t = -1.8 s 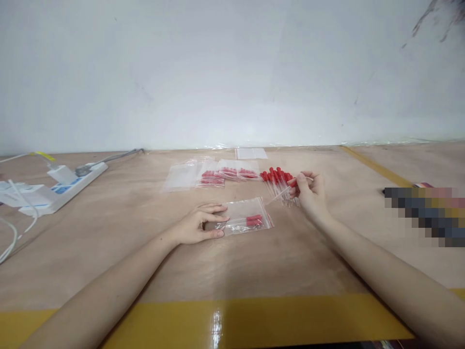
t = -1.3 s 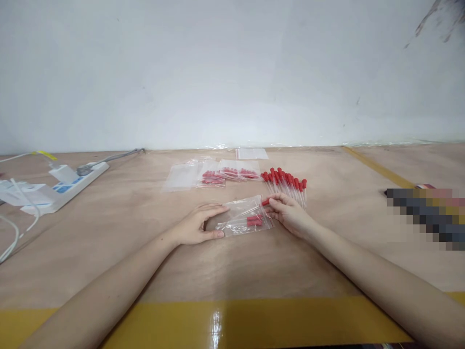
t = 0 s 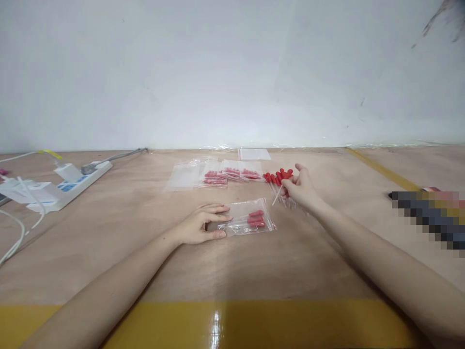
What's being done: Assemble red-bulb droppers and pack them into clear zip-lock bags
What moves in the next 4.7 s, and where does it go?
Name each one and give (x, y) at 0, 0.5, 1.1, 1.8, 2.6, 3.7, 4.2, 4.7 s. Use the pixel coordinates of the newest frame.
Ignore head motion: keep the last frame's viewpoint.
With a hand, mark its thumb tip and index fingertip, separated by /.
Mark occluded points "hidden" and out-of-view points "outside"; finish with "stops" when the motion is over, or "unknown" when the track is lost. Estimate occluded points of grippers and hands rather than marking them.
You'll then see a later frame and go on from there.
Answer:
red-bulb dropper: (280, 189) (255, 207) (245, 213) (242, 215) (242, 215) (242, 215) hidden hidden
red-bulb dropper: hidden hidden hidden hidden (288, 181) (281, 196) (256, 208) (252, 208)
right hand: (282, 182)/(293, 165) (266, 202)/(272, 199) (258, 212)/(257, 208) (279, 184)/(281, 185) (283, 173)/(282, 177) (289, 184)/(298, 184) (268, 205)/(264, 200) (262, 200)/(265, 200)

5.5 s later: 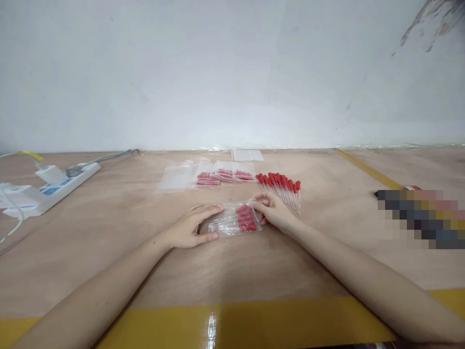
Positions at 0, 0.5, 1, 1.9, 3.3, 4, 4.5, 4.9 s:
clear zip-lock bag: (235, 218) (238, 216) (251, 168) (236, 172) stops
clear zip-lock bag: hidden hidden (176, 177) (239, 208) (237, 212) (235, 214) stops
red-bulb dropper: hidden hidden hidden (286, 186) (248, 206) (237, 213) (232, 216) (232, 216)
left hand: (217, 237)/(225, 209) (217, 233)/(225, 210) (180, 191)/(177, 184) (213, 218)/(223, 214) (218, 227)/(224, 210) (219, 228)/(226, 209) (219, 229)/(226, 211) (219, 228)/(226, 214)
right hand: (251, 203)/(256, 198) (254, 203)/(257, 207) (272, 163)/(273, 161) (280, 176)/(281, 178) (262, 203)/(266, 200) (252, 213)/(251, 210) (265, 189)/(262, 188) (269, 173)/(270, 173)

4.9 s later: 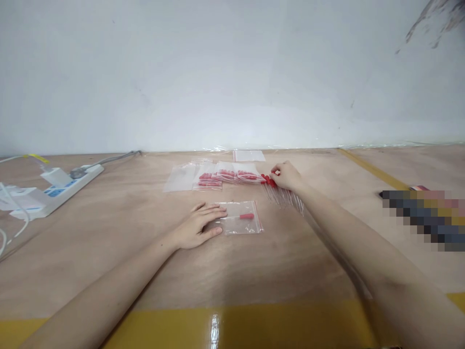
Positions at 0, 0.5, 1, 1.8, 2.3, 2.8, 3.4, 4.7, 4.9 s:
red-bulb dropper: (278, 183) (273, 202) (246, 208) (234, 214) (234, 214) (234, 214) hidden hidden hidden
red-bulb dropper: hidden hidden hidden (283, 185) (282, 187) (272, 195) (248, 203) (241, 209) (241, 209)
left hand: (222, 230)/(229, 215) (219, 223)/(230, 215) (220, 225)/(229, 207) (221, 226)/(229, 212) (222, 227)/(229, 212) (221, 226)/(229, 212) (231, 222)/(235, 200) (229, 222)/(230, 212) (229, 222)/(234, 209)
right hand: (271, 174)/(272, 174) (283, 186)/(285, 187) (257, 204)/(262, 202) (276, 174)/(277, 176) (291, 166)/(292, 169) (285, 179)/(288, 184) (263, 195)/(268, 196) (275, 173)/(277, 177) (286, 160)/(287, 163)

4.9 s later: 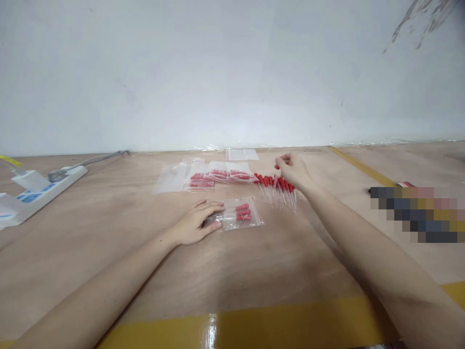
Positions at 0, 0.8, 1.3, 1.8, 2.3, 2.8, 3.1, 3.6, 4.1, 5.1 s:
clear zip-lock bag: (236, 214) (236, 213) (235, 212) (235, 213) (236, 213) (236, 213) (236, 213) (235, 213) (235, 212) (240, 170)
red-bulb dropper: (277, 177) (266, 196) (243, 204) (229, 209) (229, 209) (229, 209) hidden hidden hidden hidden
red-bulb dropper: hidden hidden hidden hidden (266, 182) (270, 188) (258, 195) (243, 203) (233, 205) hidden
right hand: (277, 159)/(279, 162) (275, 184)/(277, 188) (249, 205)/(252, 203) (259, 190)/(256, 191) (264, 170)/(266, 168) (277, 178)/(283, 179) (267, 184)/(274, 184) (250, 203)/(251, 199) (243, 201)/(242, 200) (261, 162)/(258, 163)

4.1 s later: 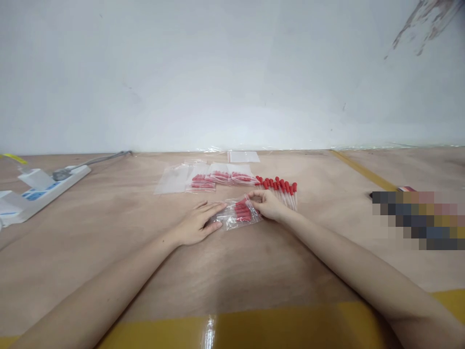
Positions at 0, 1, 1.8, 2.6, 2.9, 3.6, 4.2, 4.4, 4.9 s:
clear zip-lock bag: (236, 213) (242, 172) (232, 173) stops
clear zip-lock bag: hidden hidden (176, 178) (244, 221) (240, 215) (240, 212) stops
red-bulb dropper: hidden hidden hidden (281, 178) (275, 201) (249, 208) (249, 206) (243, 207) (240, 209)
left hand: (222, 223)/(229, 205) (214, 209)/(210, 187) (177, 184)/(171, 183) (224, 230)/(233, 213) (223, 228)/(229, 212) (223, 227)/(227, 203) (223, 226)/(228, 204) (223, 221)/(230, 207) (223, 219)/(230, 207)
right hand: (244, 203)/(244, 201) (263, 164)/(260, 165) (269, 173)/(268, 175) (279, 164)/(282, 163) (282, 179)/(287, 180) (257, 210)/(259, 205) (253, 204)/(256, 203) (252, 204)/(254, 206) (248, 211)/(257, 204)

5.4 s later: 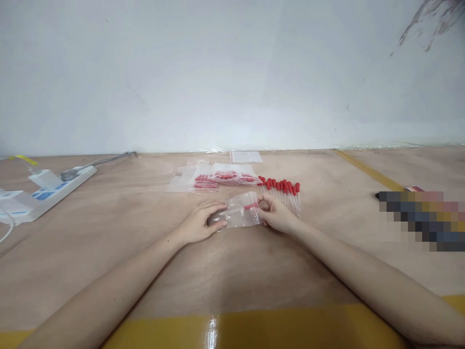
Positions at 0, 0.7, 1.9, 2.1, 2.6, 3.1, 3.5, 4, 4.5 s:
red-bulb dropper: hidden hidden (281, 189) (274, 193) (258, 201) (240, 212) (237, 216) stops
right hand: (250, 210)/(255, 207) (262, 211)/(253, 210) (290, 173)/(295, 175) (282, 181)/(287, 183) (268, 191)/(275, 191) (254, 211)/(249, 210) (272, 187)/(267, 187) (273, 181)/(273, 180) (288, 178)/(293, 177)

